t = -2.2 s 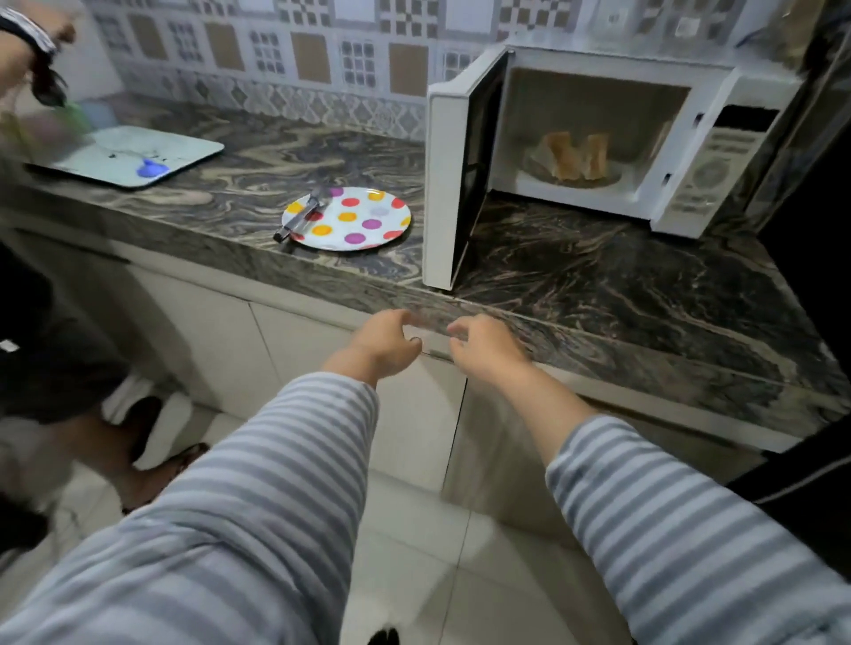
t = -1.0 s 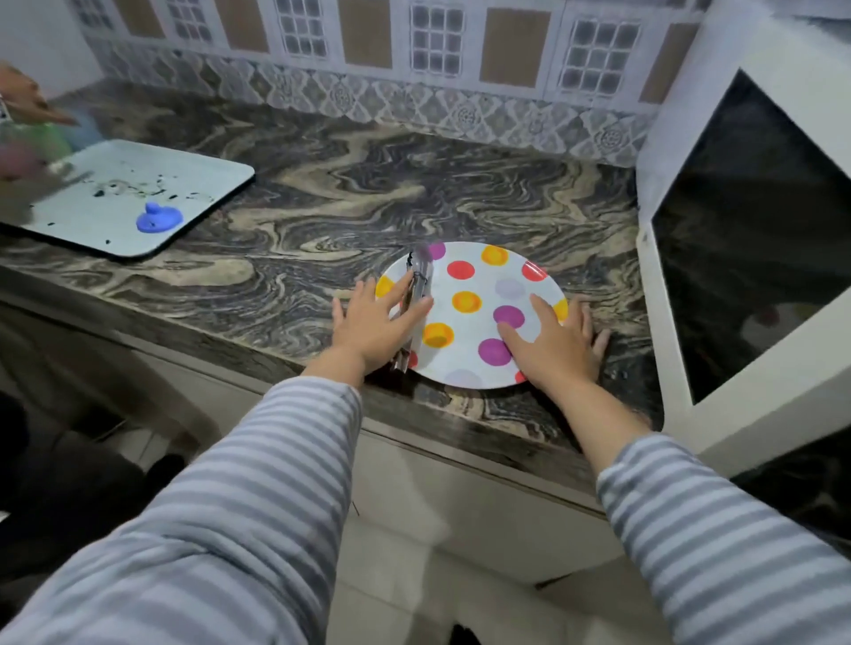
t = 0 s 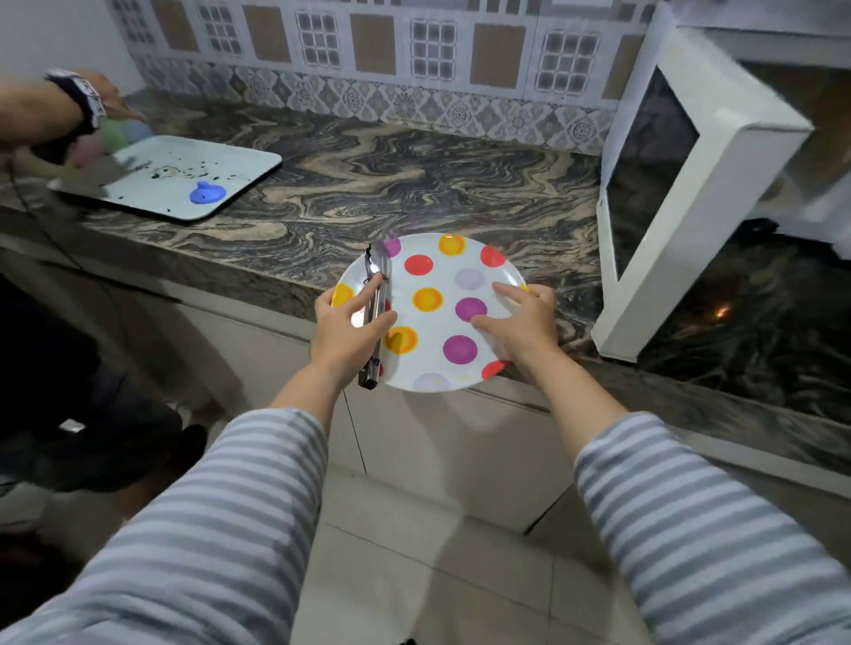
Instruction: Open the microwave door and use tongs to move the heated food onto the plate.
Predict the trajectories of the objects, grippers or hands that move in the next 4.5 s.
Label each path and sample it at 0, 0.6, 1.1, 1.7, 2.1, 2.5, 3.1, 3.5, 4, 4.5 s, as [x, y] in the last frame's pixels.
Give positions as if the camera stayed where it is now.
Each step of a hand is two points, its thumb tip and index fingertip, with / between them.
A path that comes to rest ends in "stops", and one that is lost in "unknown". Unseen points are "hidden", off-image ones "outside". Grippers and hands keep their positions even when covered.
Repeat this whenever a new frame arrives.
white polka-dot plate: [432, 313] [615, 554] outside [818, 320] [774, 298] stops
metal tongs: [375, 314] [533, 566] [812, 510] [758, 308] [730, 287] [732, 287] [735, 293] [756, 271] [769, 278] [790, 279]
left hand: [396, 314]/[382, 275] [577, 581]/[533, 497] outside/[821, 442] [787, 312]/[754, 275] [754, 287]/[721, 261] [749, 267]/[705, 252] [713, 300]/[681, 272] [715, 298]/[685, 270] [745, 292]/[720, 242] [777, 286]/[770, 260]
right hand: [474, 315]/[495, 286] [675, 554]/[697, 479] outside outside [812, 298]/[824, 278] [808, 293]/[812, 269] [738, 301]/[749, 276] [771, 281]/[767, 298] [797, 285]/[784, 290] [818, 275]/[795, 268]

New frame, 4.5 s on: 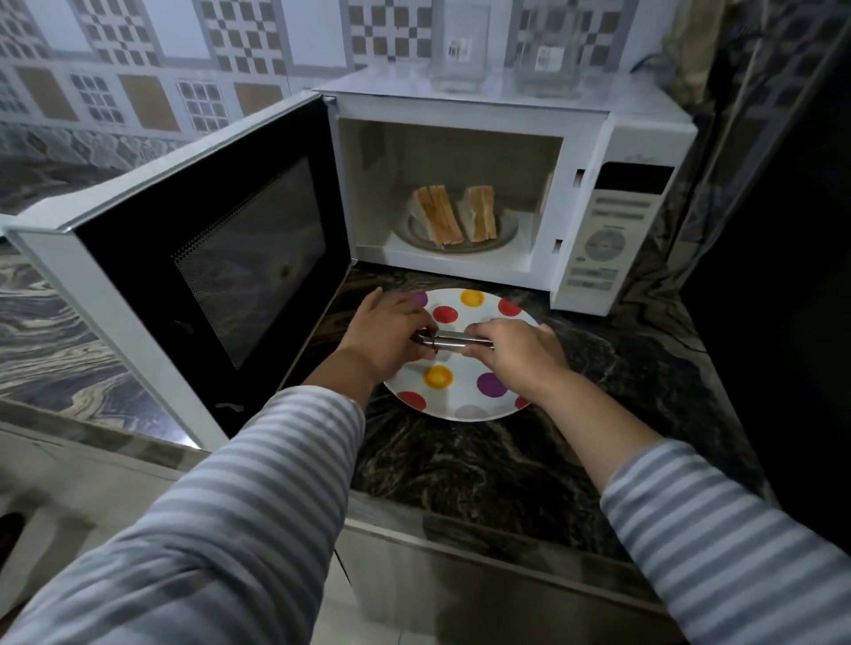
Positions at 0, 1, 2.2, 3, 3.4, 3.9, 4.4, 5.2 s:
metal tongs: [455, 340] [458, 335] [463, 252] [446, 234] [453, 236] [460, 353] [460, 365] [495, 225]
larger sandwich half: [436, 215] [436, 215] [436, 215] [436, 213] [438, 214] [433, 320] [435, 333] [435, 341]
left hand: [434, 351]/[439, 320] [433, 342]/[438, 316] [404, 353]/[377, 317] [399, 353]/[374, 319] stops
right hand: [463, 338]/[460, 328] [441, 341]/[447, 319] [472, 275]/[496, 275] [448, 241]/[466, 249] [458, 246]/[473, 262] [468, 371]/[480, 372] [468, 391]/[486, 382] [488, 237]/[510, 254]

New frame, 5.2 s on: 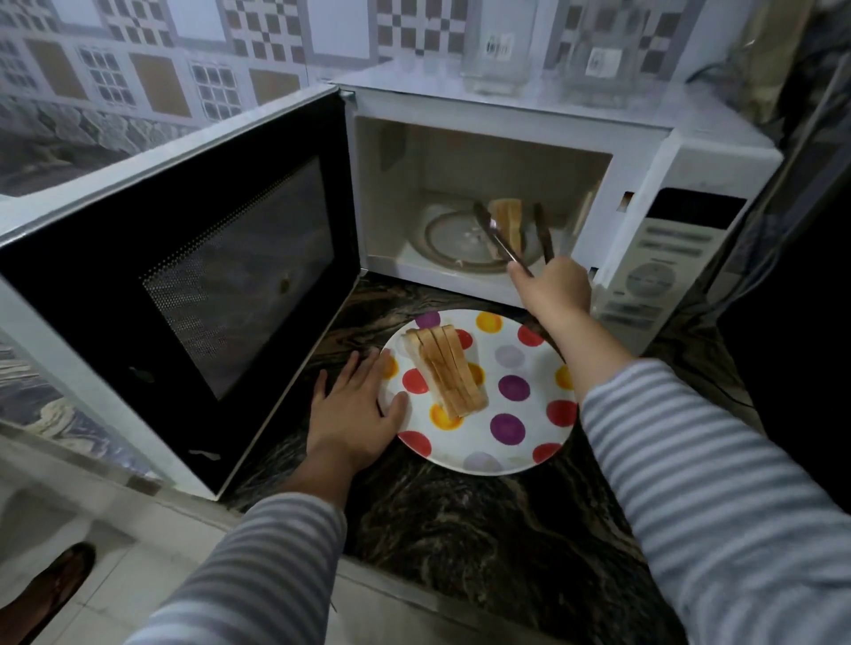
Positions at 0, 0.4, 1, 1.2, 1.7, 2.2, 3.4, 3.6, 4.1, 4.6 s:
metal tongs: [523, 246] [506, 247] [506, 247] [523, 275] [527, 393] [544, 372] [480, 357] [476, 360] [463, 388] [439, 412]
smaller sandwich half: [505, 226] [506, 226] [497, 224] [512, 245] [513, 361] [514, 385] stops
left hand: [403, 386]/[384, 343] [403, 385]/[384, 341] [403, 385]/[384, 341] [403, 386]/[384, 342] [402, 387]/[384, 344] [404, 386]/[384, 344] [431, 363]/[441, 313] [436, 373]/[448, 320] [400, 386]/[384, 312] [421, 428]/[370, 371]
right hand: [514, 260]/[537, 279] [502, 260]/[525, 272] [510, 259]/[527, 271] [531, 294]/[545, 304] [538, 420]/[556, 399] [553, 410]/[573, 393] [509, 390]/[516, 353] [502, 379]/[502, 350] [495, 411]/[505, 393] [462, 450]/[484, 428]

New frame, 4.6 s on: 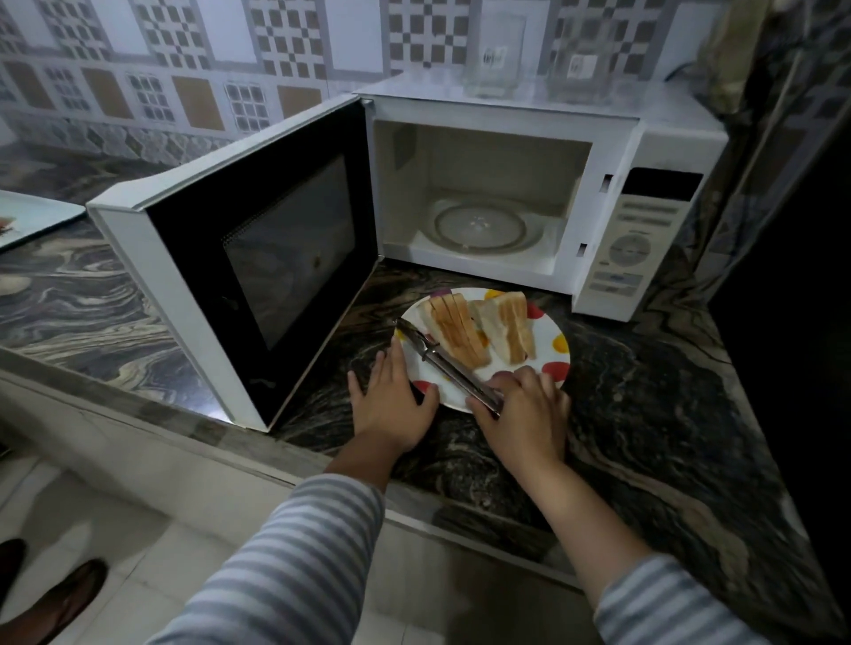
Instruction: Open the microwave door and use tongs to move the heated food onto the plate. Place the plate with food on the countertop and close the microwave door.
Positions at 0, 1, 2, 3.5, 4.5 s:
white polka-dot plate: [480, 350] [474, 356] [397, 602] [100, 325] [224, 296]
metal tongs: [449, 366] [425, 363] outside [42, 342] [189, 301]
left hand: [434, 380]/[390, 333] [424, 337]/[403, 309] [287, 613]/[266, 540] [25, 324]/[25, 292] [174, 282]/[182, 262]
right hand: [469, 395]/[488, 379] [538, 361]/[544, 338] [491, 594]/[519, 517] [159, 325]/[186, 282] [273, 302]/[303, 281]

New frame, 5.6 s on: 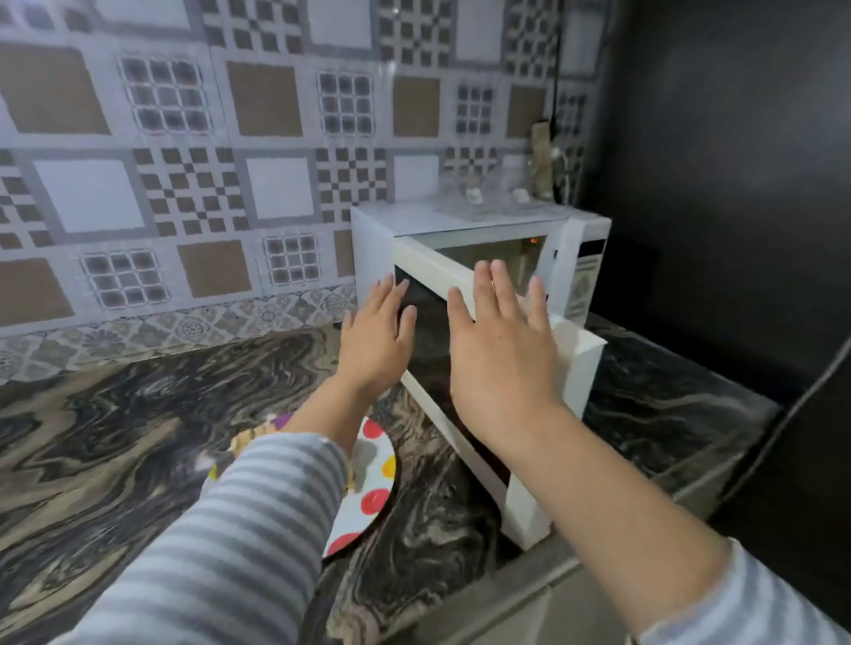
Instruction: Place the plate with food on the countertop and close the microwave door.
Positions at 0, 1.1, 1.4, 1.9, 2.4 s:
microwave door: [459, 372] [501, 306] [493, 296] [488, 298] [485, 295]
left hand: [411, 304]/[405, 277] [530, 248]/[508, 222] [525, 242]/[500, 214] [518, 249]/[482, 217] [515, 247]/[480, 218]
right hand: [458, 341]/[454, 267] [566, 246]/[571, 208] [548, 240]/[552, 209] [544, 243]/[544, 216] [541, 240]/[547, 218]

